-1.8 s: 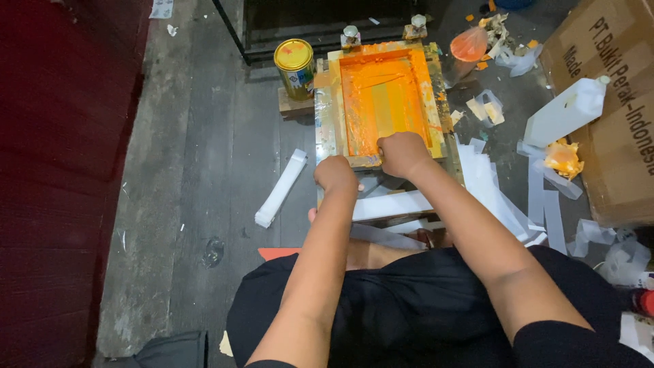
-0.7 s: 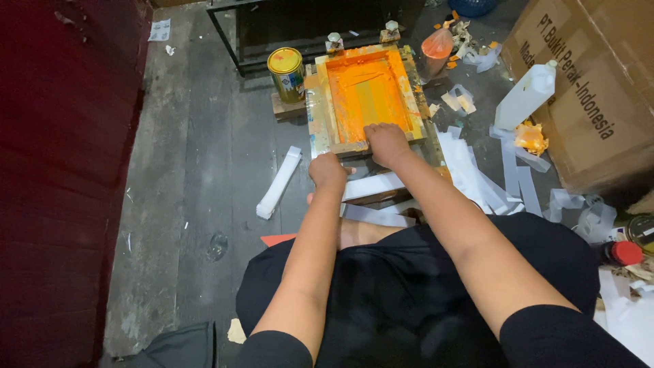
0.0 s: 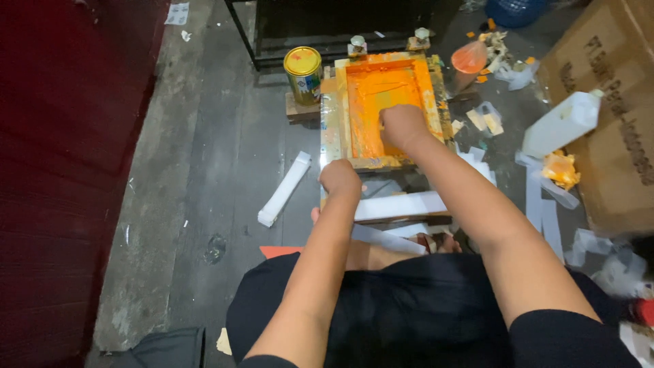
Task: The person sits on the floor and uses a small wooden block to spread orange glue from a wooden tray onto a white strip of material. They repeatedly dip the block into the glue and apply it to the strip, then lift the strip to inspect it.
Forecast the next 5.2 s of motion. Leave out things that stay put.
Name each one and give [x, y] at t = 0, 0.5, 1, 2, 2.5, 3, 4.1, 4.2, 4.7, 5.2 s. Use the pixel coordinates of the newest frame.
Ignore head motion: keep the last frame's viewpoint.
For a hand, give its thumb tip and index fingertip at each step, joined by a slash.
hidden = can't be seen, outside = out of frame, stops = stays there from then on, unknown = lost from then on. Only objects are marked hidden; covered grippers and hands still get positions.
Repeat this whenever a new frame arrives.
small wooden squeegee block: [385, 125] [378, 115] [387, 149] [388, 129] [384, 118] [385, 137] [387, 150] [387, 150] [385, 133] [387, 110]
right hand: [382, 132]/[385, 126] [377, 124]/[373, 105] [391, 154]/[388, 154] [396, 137]/[382, 127] [391, 127]/[381, 108] [395, 145]/[382, 134] [400, 159]/[386, 152] [400, 159]/[387, 154] [396, 139]/[384, 135] [396, 123]/[386, 100]

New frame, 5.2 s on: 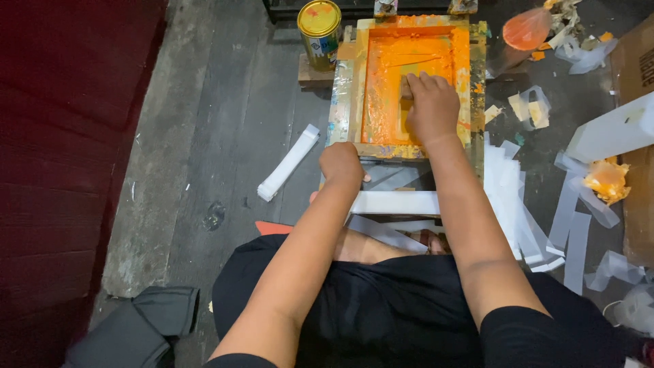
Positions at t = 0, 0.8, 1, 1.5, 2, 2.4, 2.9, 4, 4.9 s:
small wooden squeegee block: [409, 89] [403, 113] [401, 132] [399, 138] [399, 116] [395, 83] [391, 122] [400, 97] [393, 139]
left hand: [353, 174]/[350, 170] [352, 174]/[350, 167] [351, 173]/[349, 166] [353, 173]/[349, 165] [352, 174]/[349, 165] [351, 173]/[349, 165] [348, 170]/[349, 166] [344, 160]/[349, 160] [345, 167]/[348, 162]
right hand: [418, 106]/[410, 76] [409, 135]/[400, 109] [411, 143]/[397, 133] [410, 148]/[400, 148] [407, 127]/[402, 125] [400, 103]/[393, 78] [399, 137]/[387, 118] [401, 106]/[400, 97] [397, 149]/[395, 147]

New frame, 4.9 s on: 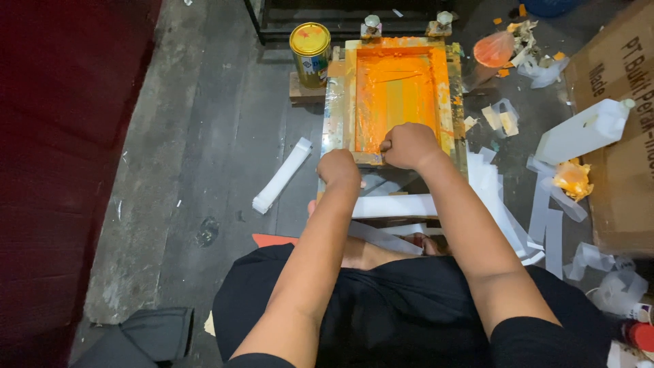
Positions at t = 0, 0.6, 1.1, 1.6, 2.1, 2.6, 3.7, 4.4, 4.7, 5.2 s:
small wooden squeegee block: [387, 146] [390, 104] [388, 124] [389, 153] [389, 150] [389, 149] [393, 102] [399, 151] [403, 113] [400, 131]
left hand: [343, 175]/[345, 169] [344, 178]/[345, 171] [343, 173]/[346, 169] [354, 181]/[347, 174] [361, 184]/[345, 176] [363, 187]/[345, 177] [358, 185]/[346, 179] [364, 185]/[342, 173] [357, 180]/[349, 178] [345, 171]/[350, 174]
right hand: [391, 155]/[389, 153] [390, 114]/[392, 109] [394, 138]/[388, 120] [396, 164]/[388, 149] [397, 165]/[387, 145] [397, 173]/[388, 140] [396, 116]/[393, 103] [403, 161]/[402, 155] [409, 120]/[408, 123] [403, 145]/[401, 129]

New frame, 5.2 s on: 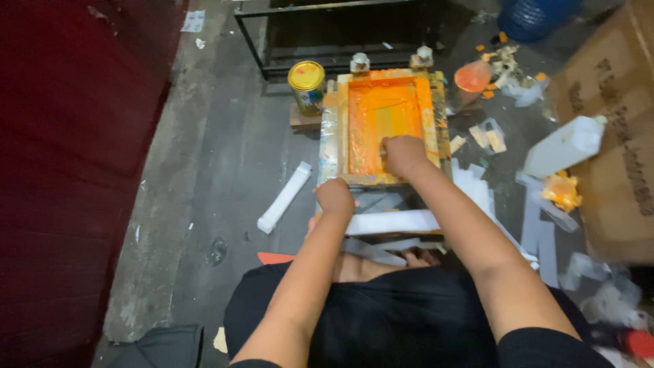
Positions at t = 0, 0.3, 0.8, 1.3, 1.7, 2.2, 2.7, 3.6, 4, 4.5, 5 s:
small wooden squeegee block: [386, 151] [387, 170] [389, 148] [390, 159] [389, 166] [387, 169] [386, 131] [387, 144] [386, 151] [387, 161] [385, 150]
left hand: [336, 189]/[342, 192] [340, 198]/[337, 196] [345, 197]/[340, 194] [342, 195]/[339, 193] [344, 195]/[339, 192] [343, 201]/[337, 194] [339, 197]/[338, 194] [346, 204]/[339, 197] stops
right hand: [390, 164]/[387, 150] [396, 185]/[385, 162] [388, 158]/[390, 151] [395, 173]/[389, 155] [394, 176]/[390, 165] [392, 179]/[388, 167] [390, 143]/[387, 129] [394, 157]/[388, 141] [396, 165]/[386, 144] [392, 169]/[391, 165] [394, 161]/[380, 142]

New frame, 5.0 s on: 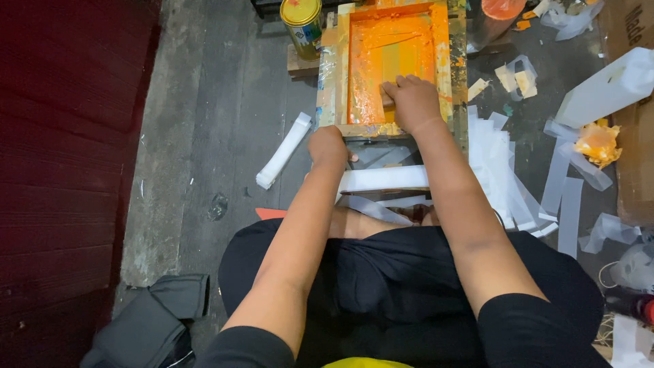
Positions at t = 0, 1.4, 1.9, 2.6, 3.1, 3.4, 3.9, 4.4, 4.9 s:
small wooden squeegee block: [390, 95] [390, 99] [387, 81] [385, 109] [382, 92] [382, 117] [423, 118] [423, 119] [434, 80]
wooden screen frame with orange glue: [393, 67] [393, 66] [392, 67] [392, 66] [390, 68] [390, 65] [390, 68] [392, 69] [392, 50]
left hand: [347, 156]/[338, 150] [349, 158]/[338, 150] [346, 158]/[337, 150] [346, 157]/[336, 150] [343, 157]/[336, 152] [342, 157]/[336, 151] [345, 156]/[337, 151] [351, 159]/[330, 155] [356, 144]/[339, 134]
right hand: [401, 108]/[385, 86] [400, 111]/[386, 94] [395, 94]/[382, 73] [395, 112]/[388, 117] [393, 105]/[379, 83] [394, 125]/[379, 114] [423, 138]/[411, 111] [412, 133]/[408, 109] [412, 102]/[426, 76]

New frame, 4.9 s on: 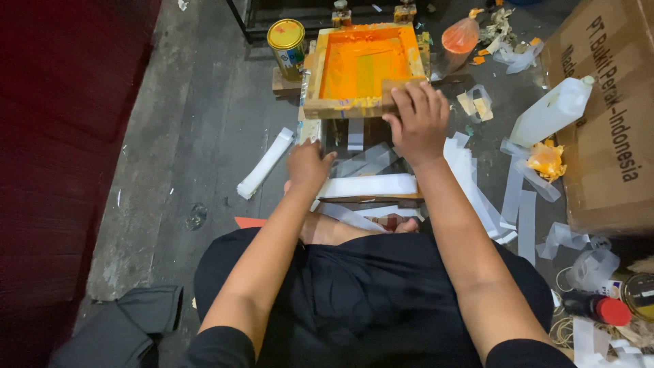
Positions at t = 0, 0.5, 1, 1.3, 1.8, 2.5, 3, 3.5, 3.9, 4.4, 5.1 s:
small wooden squeegee block: [401, 96] [403, 81] [400, 100] [400, 114] [397, 132] stops
wooden screen frame with orange glue: [365, 70] [367, 63] [365, 73] [367, 79] [367, 89] stops
translucent white strip: [356, 134] [355, 126] [357, 139] [337, 156] [322, 188] [353, 216] [347, 217] [362, 186] [370, 181] [395, 179] [387, 178]
left hand: [335, 154]/[319, 146] [354, 148]/[343, 144] [333, 156]/[330, 147] [323, 183]/[323, 171] [314, 215]/[313, 199] [318, 243]/[326, 226] [320, 233]/[329, 217] [309, 210]/[308, 193] [315, 205]/[313, 193] [345, 203]/[341, 194] [330, 204]/[325, 194]
right hand: [383, 115]/[394, 92] [387, 105]/[403, 78] [388, 121]/[397, 94] [389, 135]/[391, 107] [392, 149]/[389, 127] [396, 183]/[394, 181] [383, 181]/[385, 172] [412, 168]/[419, 160] [410, 166]/[411, 164] [365, 194]/[367, 185] [395, 175]/[400, 169]

